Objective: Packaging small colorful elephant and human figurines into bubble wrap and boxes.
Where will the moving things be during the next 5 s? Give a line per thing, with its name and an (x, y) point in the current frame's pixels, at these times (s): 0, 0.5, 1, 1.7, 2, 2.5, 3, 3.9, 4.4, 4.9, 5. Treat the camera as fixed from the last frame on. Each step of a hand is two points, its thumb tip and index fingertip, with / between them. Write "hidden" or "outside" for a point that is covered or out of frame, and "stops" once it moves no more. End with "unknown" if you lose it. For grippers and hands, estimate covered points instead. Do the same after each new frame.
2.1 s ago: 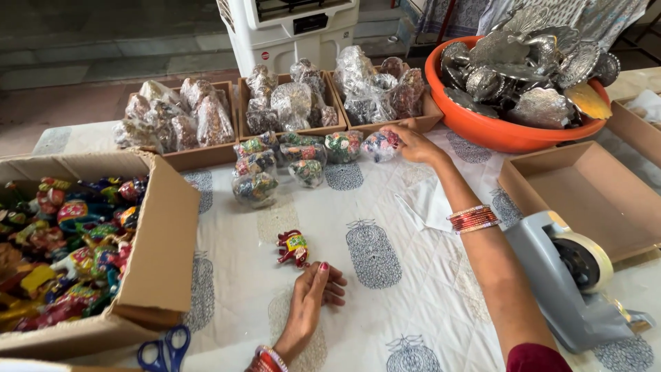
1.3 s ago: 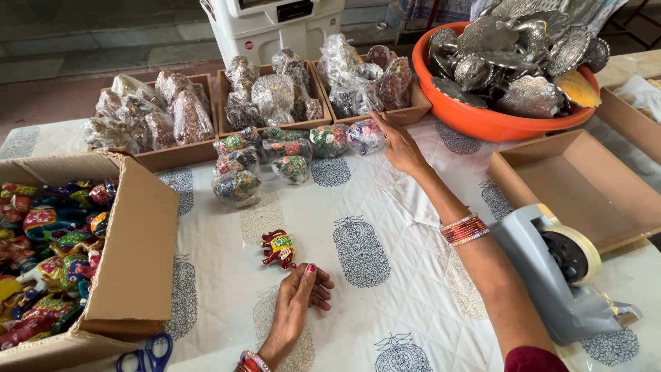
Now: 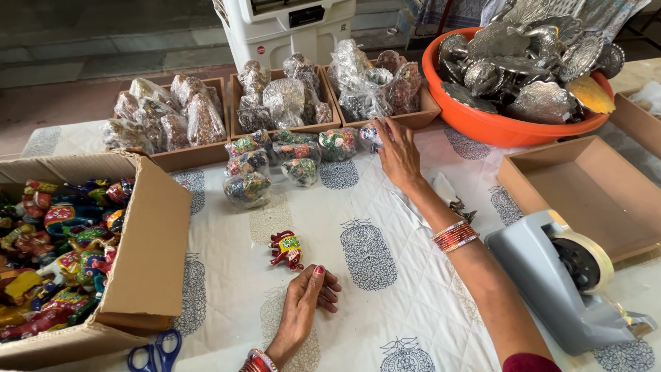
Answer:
plastic-wrapped pink and blue figurine: (370, 137) (379, 163) stops
small red painted elephant: hidden hidden hidden (108, 301) (122, 297) (137, 296) (146, 294) (135, 254) hidden hidden hidden
left hand: (318, 267)/(332, 286) (315, 265)/(329, 284) (312, 269)/(323, 278) (351, 287)/(360, 295) (354, 290)/(366, 297) (354, 290)/(366, 297) (352, 290)/(360, 304) (362, 288)/(371, 294) (366, 293)/(375, 293) (368, 301)/(374, 300) (369, 300)/(375, 298)
right hand: (380, 152)/(378, 117) (430, 102)/(511, 71) (272, 338)/(270, 314) (32, 284)/(43, 267) (145, 314)/(68, 297) (155, 317)/(87, 289) (167, 308)/(94, 288) (127, 220)/(94, 224) (118, 234)/(112, 209) (115, 223)/(65, 184) (132, 232)/(74, 212)

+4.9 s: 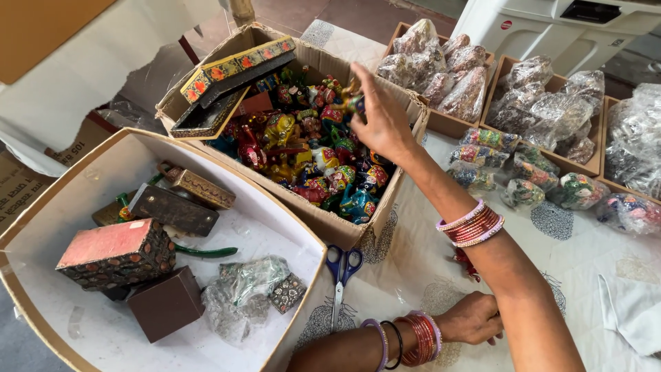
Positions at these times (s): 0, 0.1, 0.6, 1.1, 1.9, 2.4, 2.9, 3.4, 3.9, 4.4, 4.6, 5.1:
small orange-brown figurine: hidden hidden hidden hidden hidden hidden hidden hidden hidden (317, 90) (313, 93) (422, 149)
red elephant with yellow-green saddle: (341, 180) (341, 180) (337, 174) (336, 144) (332, 162) (325, 176) (335, 174) (338, 186) (343, 193) stops
right hand: (356, 114)/(357, 63) (358, 128)/(341, 88) (358, 170)/(332, 160) (347, 144)/(334, 134) (341, 170)/(327, 154) (329, 185)/(318, 172) (351, 163)/(346, 161) (375, 180)/(355, 177) (397, 145)/(361, 139) (343, 105)/(316, 92) (322, 106)/(324, 112) (424, 168)/(416, 131)

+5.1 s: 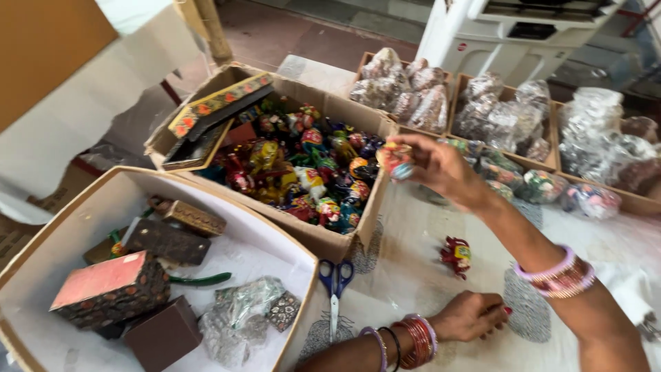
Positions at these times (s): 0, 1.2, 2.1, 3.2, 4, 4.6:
small orange-brown figurine: (396, 160) (423, 241) stops
green painted figurine: hidden hidden (408, 182) (496, 235) (491, 236) (485, 236)
left hand: (506, 314)/(501, 320) (506, 318)/(497, 322) (507, 316)/(502, 321) (512, 319)/(508, 323) (508, 324)/(499, 329) (496, 328)/(505, 313)
right hand: (400, 178)/(389, 144) (341, 154)/(333, 140) (431, 198)/(421, 171) (500, 250)/(490, 222) (361, 138)/(342, 133) (269, 95)/(249, 93)

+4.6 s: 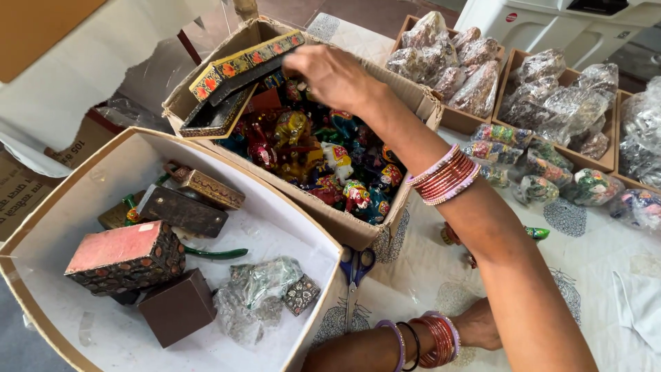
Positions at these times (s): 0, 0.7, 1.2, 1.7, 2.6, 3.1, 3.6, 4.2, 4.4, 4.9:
orange Ganesha figurine with blue crown: (346, 85) (347, 81) (617, 257) (565, 280) stops
brown wooden Buddha statue: hidden hidden hidden hidden hidden (305, 134) (302, 151) (362, 124) (373, 134) (451, 188)
yellow painted elephant: (292, 127) (292, 127) (292, 127) (292, 127) (290, 129) (369, 134) hidden hidden hidden (366, 149)
left hand: (525, 330)/(536, 316) (523, 340)/(534, 326) (532, 327)/(526, 330) (536, 326)/(525, 331) (527, 336)/(539, 319) (545, 335)/(532, 339) (529, 341)/(529, 338) (542, 339)/(527, 343) (540, 338)/(528, 342) (540, 340)/(533, 342)
right hand: (308, 66)/(286, 62) (361, 86)/(361, 78) (593, 268)/(614, 264) (554, 267)/(564, 257) (301, 154)/(274, 127) (372, 151)/(354, 125) (312, 159)/(299, 141) (379, 151)/(380, 147) (393, 164)/(400, 149) (467, 222)/(480, 201)

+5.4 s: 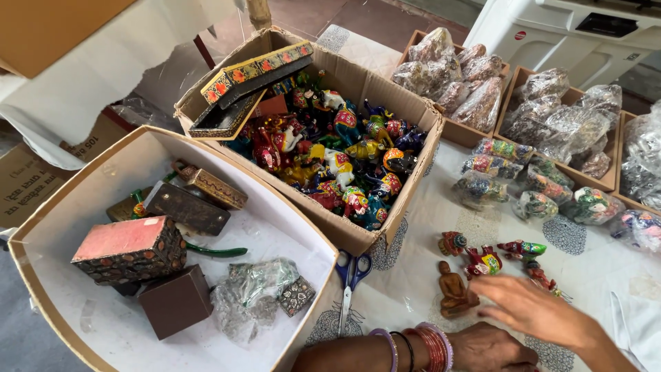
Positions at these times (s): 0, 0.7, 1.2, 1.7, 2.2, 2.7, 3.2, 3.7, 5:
multicolored seated figurine: hidden hidden (477, 237) (488, 293) (488, 284) stops
golden-yellow painted elephant: (313, 154) (313, 154) (313, 154) (313, 154) (313, 154) (307, 156) (303, 158) (311, 148) (364, 123)
large dark red painted elephant: (265, 149) (265, 149) (265, 149) (265, 149) (265, 149) (265, 149) (265, 149) (265, 149) (279, 156)
left hand: (532, 371)/outside outside/(539, 358) outside/(534, 370) (531, 371)/(523, 367) (532, 371)/(530, 367) outside/(535, 367) outside/(537, 356) (526, 371)/(530, 356) (520, 368)/(523, 360)
right hand: (487, 317)/(474, 286) (325, 149)/(307, 142) (517, 242)/(508, 232) (514, 305)/(514, 294) (481, 247)/(471, 232) (330, 183)/(321, 162) (313, 157)/(291, 151) (325, 147)/(320, 145) (293, 148)/(282, 150)

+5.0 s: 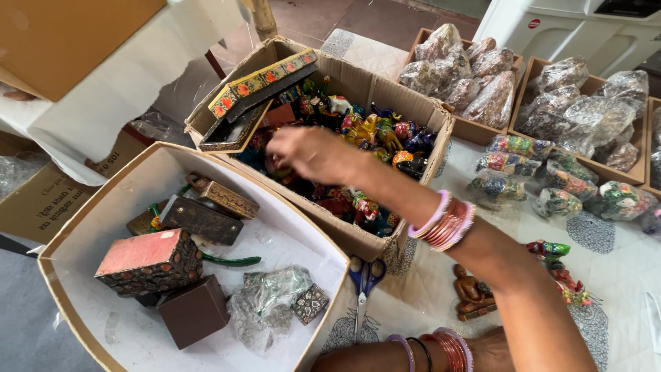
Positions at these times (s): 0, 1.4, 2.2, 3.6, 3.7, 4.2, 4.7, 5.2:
orange Ganesha figurine with blue crown: (569, 286) (569, 286) (569, 286) (606, 268) (598, 265) (602, 274) (611, 273) (603, 272)
large dark red painted elephant: (279, 162) (321, 159) stops
left hand: (535, 371)/(539, 362) outside outside (597, 283)/(593, 266) (588, 283)/(587, 264) (589, 284)/(593, 261) (600, 291)/(599, 261) (586, 264)/(612, 272)
right hand: (292, 154)/(281, 156) (386, 159)/(376, 123) (622, 302)/outside (603, 295)/(641, 285) (597, 303)/(622, 288) (613, 297)/(623, 274) (623, 299)/(621, 276) (630, 304)/(616, 298)

